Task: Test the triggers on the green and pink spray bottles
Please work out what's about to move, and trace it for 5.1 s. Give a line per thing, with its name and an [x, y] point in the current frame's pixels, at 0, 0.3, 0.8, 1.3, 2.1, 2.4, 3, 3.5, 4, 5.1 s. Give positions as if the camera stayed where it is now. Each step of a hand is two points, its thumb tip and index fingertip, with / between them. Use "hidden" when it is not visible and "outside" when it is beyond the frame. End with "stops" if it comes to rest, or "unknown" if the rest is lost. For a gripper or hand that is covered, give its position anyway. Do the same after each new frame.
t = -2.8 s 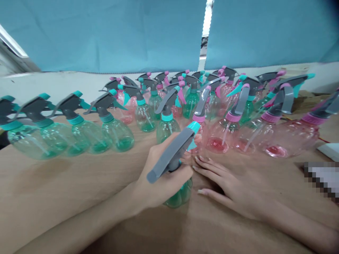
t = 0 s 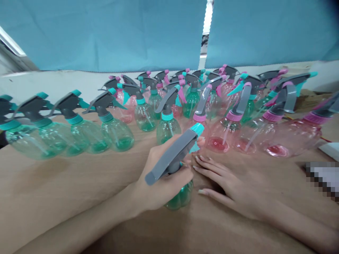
green spray bottle with gray head: [176, 173] [176, 173] [175, 172] [174, 171] [175, 169] [175, 169] [161, 169] [139, 140] [141, 129] [136, 127]
green spray bottle with gray head: [168, 122] [168, 122] [168, 122] [168, 122] [168, 122] [168, 122] [168, 122] [168, 122] [168, 122] [161, 128]
left hand: [187, 168]/[191, 158] [189, 167]/[184, 162] unknown
right hand: [203, 192]/[194, 165] [203, 192]/[194, 164] [203, 193]/[194, 166] [203, 192]/[194, 166] [201, 192]/[194, 164] [202, 192]/[194, 164] [201, 192]/[194, 167] [191, 170]/[188, 165] [170, 139]/[176, 124] [159, 136]/[173, 128]

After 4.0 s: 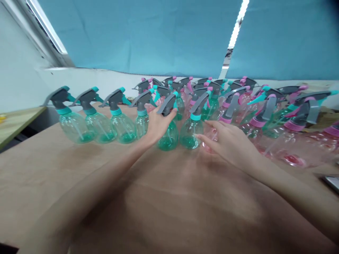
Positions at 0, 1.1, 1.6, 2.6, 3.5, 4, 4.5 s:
green spray bottle with gray head: [194, 123] [194, 123] [194, 125] [231, 184] [205, 146] [196, 145] [194, 144]
left hand: [175, 110]/[173, 114] [173, 132]/[160, 108] [172, 149]/[166, 128] [245, 170]/[248, 158] [214, 133]/[218, 122] [205, 131]/[207, 121] [205, 131]/[207, 123]
right hand: [198, 135]/[202, 123] [185, 132]/[197, 127] [185, 134]/[196, 126] [221, 212]/[220, 186] [231, 178]/[217, 168] [200, 155]/[190, 148] [200, 150]/[187, 145]

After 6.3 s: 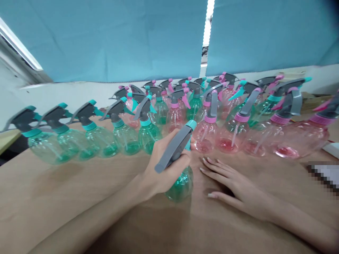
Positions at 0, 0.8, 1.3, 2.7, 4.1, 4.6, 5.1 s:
left hand: [188, 155]/[181, 153] [190, 153]/[196, 132] [195, 153]/[203, 134] unknown

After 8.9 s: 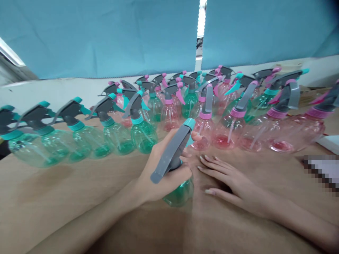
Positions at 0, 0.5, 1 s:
left hand: [187, 167]/[200, 139] [187, 172]/[194, 154] [190, 168]/[203, 141]

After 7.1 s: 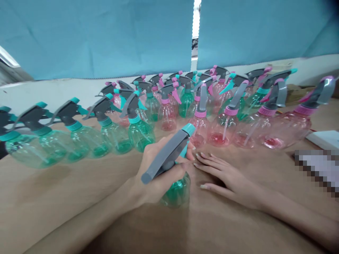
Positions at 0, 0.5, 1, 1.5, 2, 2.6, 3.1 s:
green spray bottle with gray head: [172, 170] [174, 168] [169, 161] [167, 129] [164, 125] stops
left hand: [185, 164]/[193, 158] [196, 158]/[192, 136] [161, 168]/[150, 132] [147, 192]/[152, 188] [150, 179]/[155, 177] [149, 179]/[154, 177] [155, 172]/[158, 173]
right hand: [203, 187]/[194, 164] [194, 205]/[187, 163] [163, 181]/[167, 149] [163, 142]/[173, 130] [162, 139]/[170, 126] [162, 141]/[166, 118] [208, 134]/[211, 125]

